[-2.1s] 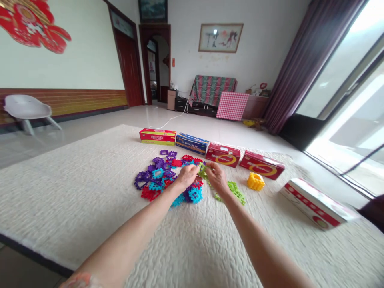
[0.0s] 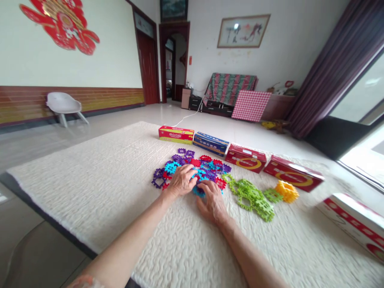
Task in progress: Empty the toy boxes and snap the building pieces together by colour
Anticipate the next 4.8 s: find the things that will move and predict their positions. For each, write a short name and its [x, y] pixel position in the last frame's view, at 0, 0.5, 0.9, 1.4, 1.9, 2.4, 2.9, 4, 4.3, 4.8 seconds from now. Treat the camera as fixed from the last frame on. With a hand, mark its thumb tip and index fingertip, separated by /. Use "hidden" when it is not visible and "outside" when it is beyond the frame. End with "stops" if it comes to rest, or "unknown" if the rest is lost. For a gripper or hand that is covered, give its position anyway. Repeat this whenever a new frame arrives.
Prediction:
yellow lattice building piece: hidden hidden [207, 190] [207, 190] [207, 190] [204, 181] [205, 182] hidden hidden [291, 235]
solid yellow building piece: hidden hidden hidden hidden hidden hidden hidden [232, 191] [291, 229] hidden
light blue lattice building piece: [201, 188] [203, 185] [208, 179] [209, 177] [215, 181] stops
light blue square building piece: [193, 177] [199, 173] [199, 174] [193, 169] [193, 168] [196, 169] hidden [185, 184] stops
left hand: [195, 177]/[198, 173] [196, 178]/[200, 178] [196, 182]/[202, 176] [191, 175]/[193, 176] [194, 184]/[194, 185] [194, 177]/[196, 177] [196, 175]/[199, 174] [225, 184]/[223, 180] [262, 199]/[268, 197] [264, 214]/[268, 208]
right hand: [200, 196]/[198, 187] [205, 193]/[199, 184] [214, 181]/[212, 177] [218, 182]/[215, 177] [203, 195]/[202, 192] [207, 186]/[204, 185] [213, 181]/[209, 180] [242, 190]/[238, 187] [299, 222]/[290, 221] [283, 202]/[275, 198]

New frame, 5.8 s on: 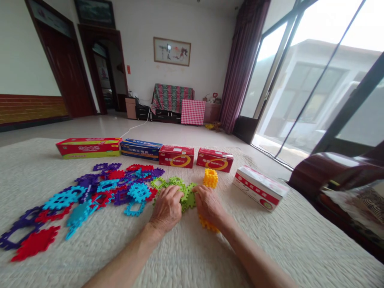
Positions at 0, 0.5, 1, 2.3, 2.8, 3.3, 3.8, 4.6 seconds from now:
yellow lattice building piece: [209, 223] [209, 223] [209, 223] [209, 223] [207, 215] [218, 215] [220, 211] [212, 170]

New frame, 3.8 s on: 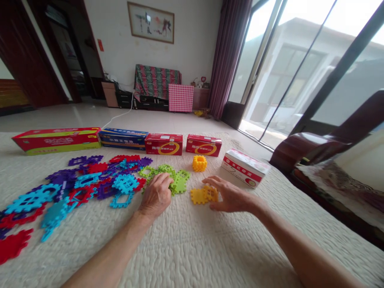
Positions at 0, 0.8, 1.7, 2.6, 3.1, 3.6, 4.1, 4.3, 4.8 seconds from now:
yellow lattice building piece: [209, 193] [201, 155] [200, 158] [201, 158] [201, 158] hidden hidden hidden hidden
solid yellow building piece: [198, 196] [198, 196] [198, 196] [198, 195] [197, 192] [201, 156] stops
right hand: [214, 206]/[203, 183] [204, 160]/[198, 149] [204, 160]/[198, 151] [202, 203]/[193, 188] [201, 199]/[192, 187] [204, 163]/[198, 152] [199, 166]/[193, 159] [185, 185]/[180, 174] [177, 184]/[177, 170]

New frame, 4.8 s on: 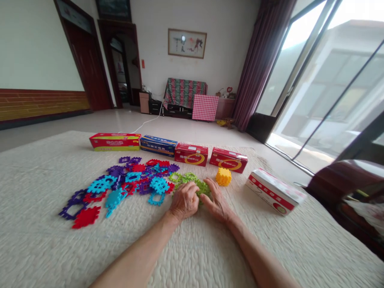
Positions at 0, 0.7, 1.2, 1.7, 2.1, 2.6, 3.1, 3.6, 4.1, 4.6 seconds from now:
pile of green building pieces: [193, 186] [195, 195] [201, 202] [209, 214] [206, 213] [212, 213] [210, 216] stops
green frame building piece: hidden hidden hidden hidden [209, 200] [230, 197] [233, 205] [233, 205] hidden hidden
green lattice building piece: hidden hidden hidden hidden hidden hidden hidden [218, 203] [221, 204] [231, 203]
left hand: [193, 193]/[199, 191] [191, 180]/[191, 176] [197, 195]/[197, 187] [202, 206]/[206, 198] [201, 206]/[206, 195] [202, 205]/[206, 199] [201, 204]/[204, 199] [199, 202]/[203, 199] stops
right hand: [202, 194]/[203, 181] [198, 196]/[200, 183] [205, 207]/[205, 196] [212, 204]/[213, 196] [208, 201]/[209, 195] [233, 205]/[229, 194] [236, 213]/[227, 202] [231, 211]/[223, 198] [226, 211]/[215, 202] [238, 212]/[228, 198]

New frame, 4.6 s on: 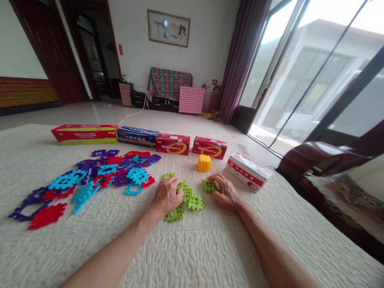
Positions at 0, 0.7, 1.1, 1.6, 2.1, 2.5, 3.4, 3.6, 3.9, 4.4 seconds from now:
plain green square building piece: hidden hidden hidden hidden [197, 202] [197, 202] [196, 202] [197, 203] [198, 201] [210, 183]
green lattice building piece: [196, 202] [196, 202] [198, 204] [197, 204] [211, 183] [210, 183] [209, 182] [209, 182] [209, 182] hidden
left hand: [179, 188]/[183, 185] [183, 189]/[185, 184] [190, 204]/[193, 189] [190, 201]/[190, 189] [190, 198]/[189, 186] [189, 198]/[189, 187] [187, 197]/[189, 186] stops
right hand: [216, 193]/[207, 182] [212, 192]/[205, 180] [204, 205]/[197, 192] [196, 215]/[192, 199] [214, 190]/[210, 177] [215, 189]/[208, 178] [200, 209]/[193, 197] [198, 214]/[192, 199] [200, 210]/[194, 198] [213, 187]/[209, 179]

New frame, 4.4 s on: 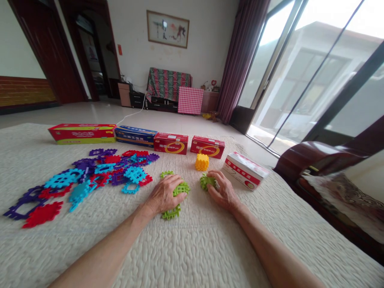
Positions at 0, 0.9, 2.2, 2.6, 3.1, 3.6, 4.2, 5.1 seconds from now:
green lattice building piece: [181, 189] [178, 189] [189, 184] [208, 178] stops
left hand: [184, 193]/[185, 184] [173, 186]/[179, 185] [187, 186]/[186, 183] [174, 177]/[176, 177] [165, 172]/[167, 173] [169, 179]/[172, 175] [171, 181]/[173, 181] [171, 181]/[173, 181]
right hand: [210, 185]/[206, 177] [188, 199]/[178, 194] [192, 192]/[189, 178] [213, 183]/[209, 170] [212, 185]/[207, 173] [180, 216]/[176, 195] [186, 205]/[179, 197] [186, 200]/[183, 186]

